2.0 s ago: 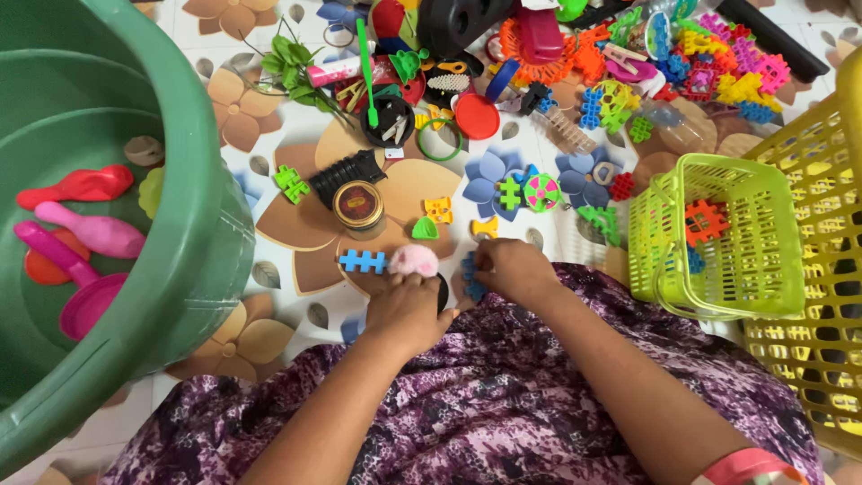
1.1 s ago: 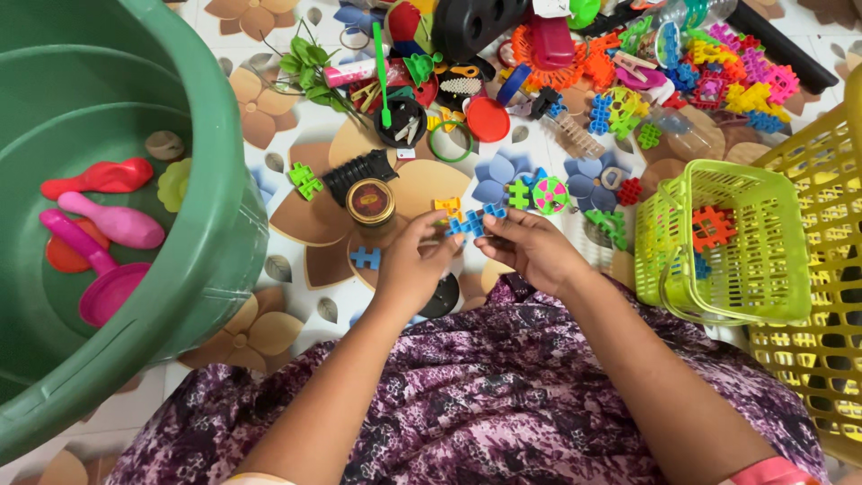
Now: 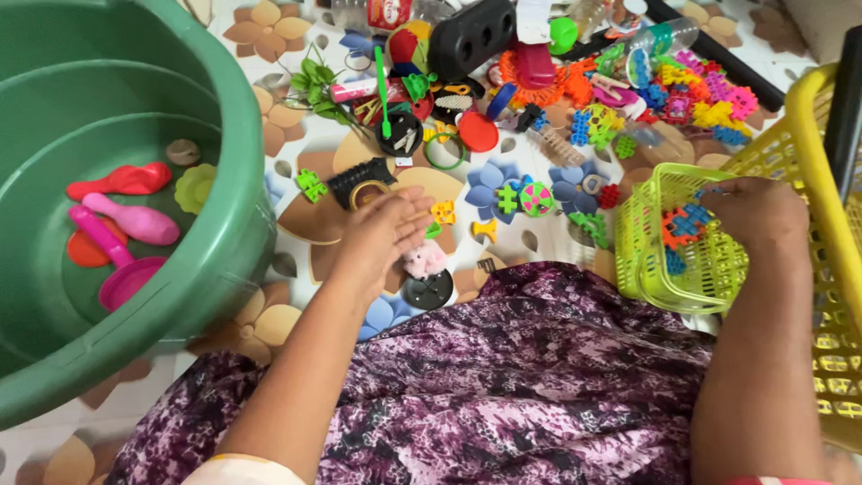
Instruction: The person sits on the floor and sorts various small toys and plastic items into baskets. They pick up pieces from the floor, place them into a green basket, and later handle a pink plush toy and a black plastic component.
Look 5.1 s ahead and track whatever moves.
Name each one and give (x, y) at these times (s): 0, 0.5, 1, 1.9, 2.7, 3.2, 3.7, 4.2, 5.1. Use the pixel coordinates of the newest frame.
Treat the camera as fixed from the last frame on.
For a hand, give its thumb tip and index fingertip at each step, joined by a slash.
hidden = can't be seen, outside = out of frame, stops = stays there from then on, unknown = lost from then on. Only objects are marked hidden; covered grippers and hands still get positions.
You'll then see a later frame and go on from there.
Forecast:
blue interlocking block: (691, 221) (679, 231) (667, 242) (667, 242) (667, 242) hidden hidden hidden hidden
blue interlocking block: (361, 247) (361, 247) (361, 247) (413, 245) (452, 228) (676, 188) (672, 205) (668, 226) hidden
pink plush toy: (426, 259) (431, 250) (453, 277) (445, 284) stops
yellow bone-shaped toy piece: (483, 230) (483, 230) (475, 227) (481, 249) (475, 259) (471, 268) stops
left hand: (403, 197)/(420, 190) (432, 251)/(431, 246) (441, 279)/(444, 280) (419, 258)/(407, 240) (443, 226)/(445, 237) (428, 221)/(438, 226) (428, 222)/(433, 223) (437, 221)/(445, 222) (394, 172)/(387, 154)
right hand: (702, 201)/(716, 195) (582, 198)/(589, 181) (481, 262)/(473, 234) (479, 270)/(478, 238) (459, 235)/(453, 230) (700, 180)/(669, 180) (619, 173)/(611, 161) (486, 237)/(463, 215) (508, 113)/(526, 82)

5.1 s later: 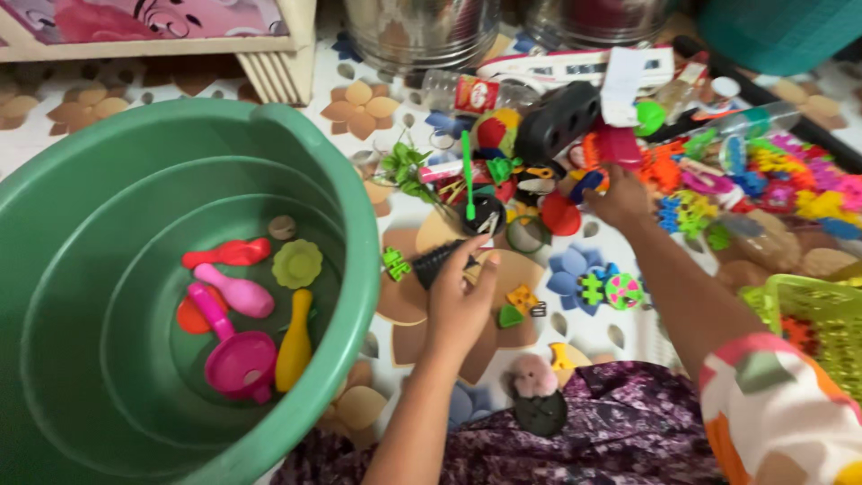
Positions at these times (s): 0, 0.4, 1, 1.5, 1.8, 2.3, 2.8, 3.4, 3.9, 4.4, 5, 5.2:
dark blue round lid: (587, 186) (561, 211) (590, 202) (493, 121) (407, 97) (314, 287) (333, 298) stops
small black plastic block: hidden hidden (545, 213) (468, 181) (409, 166) (351, 263) (330, 270) stops
round black plastic bowl: (482, 216) (482, 216) (482, 216) (482, 216) (482, 216) (482, 216) (482, 216) (493, 225) (549, 267) (606, 336) (592, 298) (592, 298)
red round lid: (560, 214) (541, 246) (569, 294) stops
left hand: (496, 262)/(486, 242) (505, 263)/(493, 239) (517, 258)/(498, 220) (428, 224)/(442, 201) (388, 226)/(402, 200) (396, 249)/(434, 223) (418, 254)/(452, 239) (428, 250)/(460, 239) (460, 253)/(490, 244) (605, 330)/(600, 304) (589, 350)/(622, 331) (569, 313)/(566, 289)
right hand: (586, 192)/(604, 163) (554, 227)/(563, 191) (608, 197)/(594, 197) (547, 188)/(517, 159) (417, 205)/(422, 162) (339, 256)/(327, 246) (524, 218)/(509, 209) (492, 248)/(501, 243) (576, 260)/(571, 258) (646, 316)/(628, 295) (655, 316)/(609, 287) (636, 316)/(605, 288)

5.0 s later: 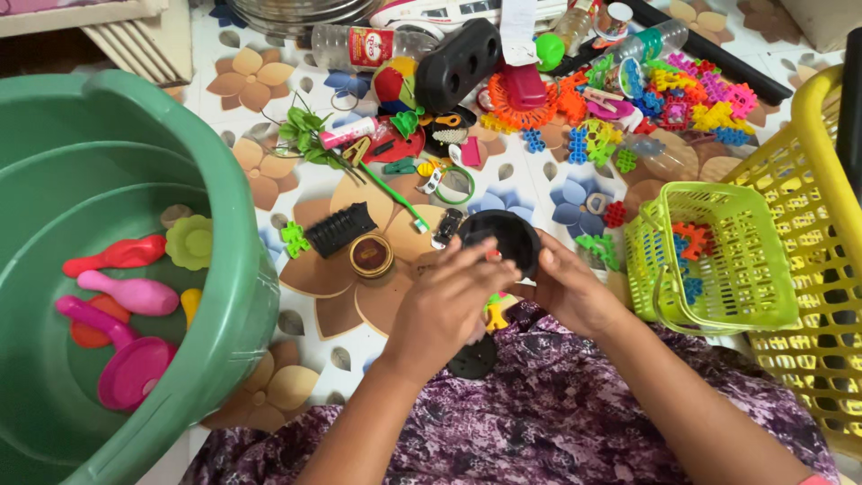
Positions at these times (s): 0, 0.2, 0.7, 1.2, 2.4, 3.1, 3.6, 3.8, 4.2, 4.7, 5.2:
round black plastic bowl: (498, 242) (501, 242) (328, 191) (185, 348) (185, 348) (185, 348) hidden hidden hidden hidden hidden
long green plastic spoon: (392, 194) (392, 194) (392, 194) (392, 194) (470, 252) (510, 250) (519, 246) (554, 271) outside hidden hidden
left hand: (486, 293)/(510, 268) (465, 260)/(462, 236) (313, 209)/(339, 183) (303, 212)/(336, 190) (447, 277)/(449, 246) (487, 274)/(488, 298) (500, 272)/(518, 291) (536, 292)/(559, 292) (573, 314)/(599, 310) (673, 273)/(696, 270) (669, 259)/(691, 253)
right hand: (546, 249)/(509, 228) (532, 252)/(507, 230) (293, 201)/(296, 171) (401, 167)/(399, 167) (544, 237)/(536, 237) (534, 220)/(519, 216) (619, 167)/(594, 160) (572, 206)/(531, 216) outside/(841, 178) outside outside

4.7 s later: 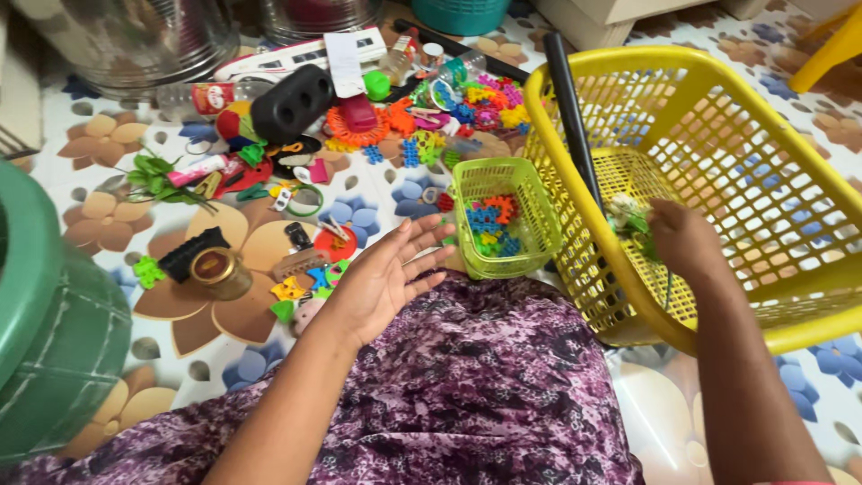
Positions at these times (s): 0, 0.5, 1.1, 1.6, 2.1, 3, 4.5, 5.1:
glass jar with gold lid: (220, 272) (220, 272) (210, 282) (203, 289) (233, 290) (344, 226) hidden hidden
left hand: (402, 223)/(438, 220) (391, 212)/(426, 207) (186, 257)/(217, 247) (225, 304)/(205, 283) (247, 307)/(205, 271) (322, 218)/(324, 163) (616, 302)/(600, 299) (633, 296)/(618, 293)
right hand: (654, 220)/(655, 204) (569, 189)/(565, 170) (320, 252)/(315, 221) (321, 321)/(313, 296) (314, 330)/(302, 303) (374, 238)/(351, 214) (600, 335)/(585, 319) (621, 283)/(616, 260)

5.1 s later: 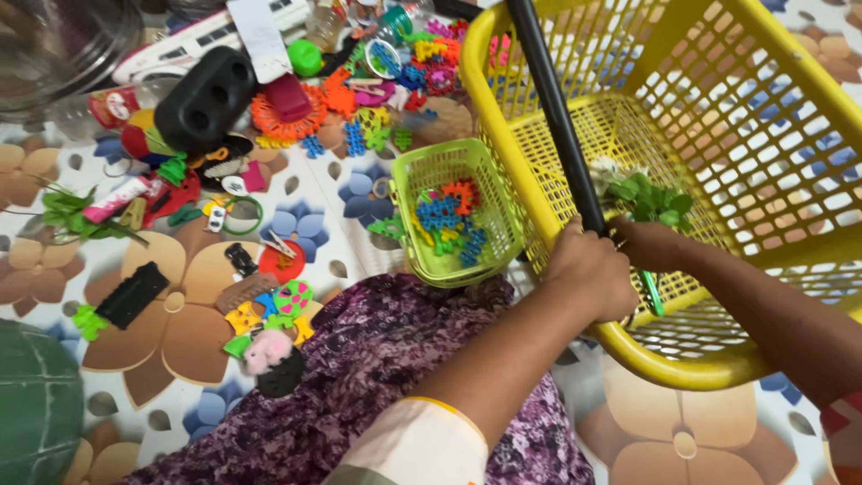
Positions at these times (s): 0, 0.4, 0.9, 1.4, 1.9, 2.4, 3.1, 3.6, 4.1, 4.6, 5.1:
black three-hole plastic base: (206, 101) (206, 101) (206, 101) (206, 101) (215, 90) (192, 169) (242, 282) (238, 295) (381, 293) (632, 154) (591, 155)
left hand: (618, 290)/(603, 283) (465, 225)/(474, 175) (190, 286)/(143, 223) (95, 290)/(39, 252) (115, 287)/(61, 251) (126, 285)/(62, 247) (152, 324)/(155, 276) (138, 364)/(77, 364) (247, 316)/(286, 298) (489, 244)/(458, 180) (503, 241)/(480, 180)
right hand: (614, 255)/(608, 228) (624, 198)/(632, 165) (369, 220)/(358, 164) (246, 228)/(224, 185) (209, 132)/(190, 119) (221, 183)/(205, 131) (316, 276)/(333, 214) (393, 255)/(364, 247) (505, 337)/(487, 264) (728, 183)/(699, 177) (654, 154)/(657, 165)

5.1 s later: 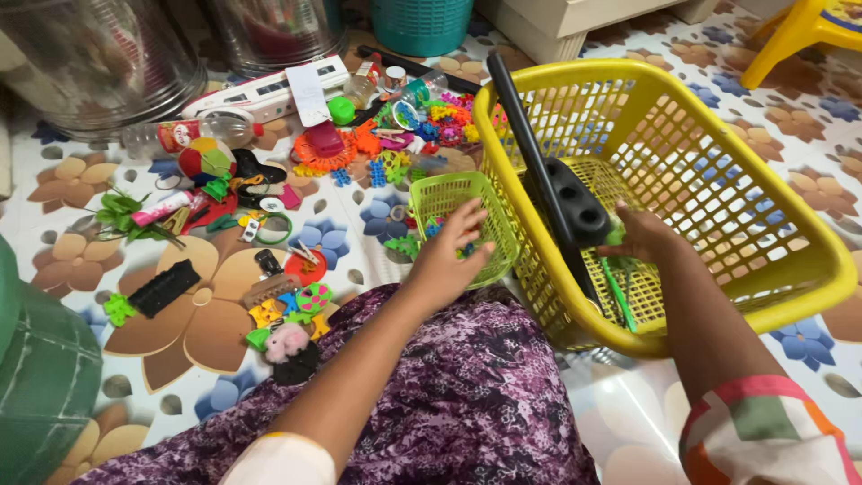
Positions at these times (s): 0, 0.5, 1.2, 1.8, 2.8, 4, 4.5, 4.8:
green and pink toy wheel: (312, 298) (312, 298) (311, 309) (386, 206) hidden hidden hidden hidden
small green plastic piece: (257, 338) hidden hidden (277, 358) (333, 244) hidden hidden hidden
yellow animal-shaped toy piece: (265, 313) (265, 313) (265, 313) (265, 313) (265, 313) hidden (211, 289) (183, 282)
translucent brown hair clip: (269, 290) (269, 290) (269, 290) (269, 290) (269, 290) (239, 301) (190, 227) outside
left hand: (493, 247)/(476, 199) (266, 286)/(263, 258) (266, 353)/(251, 329) (270, 372)/(263, 354) (279, 334)/(241, 296) (255, 371)/(254, 358) (203, 300)/(205, 294) (173, 292)/(182, 285)
right hand: (620, 200)/(624, 211) (485, 189)/(476, 183) (315, 327)/(308, 299) (394, 206)/(393, 213) (328, 236)/(325, 239) (258, 310)/(248, 279) (192, 232)/(210, 232) outside

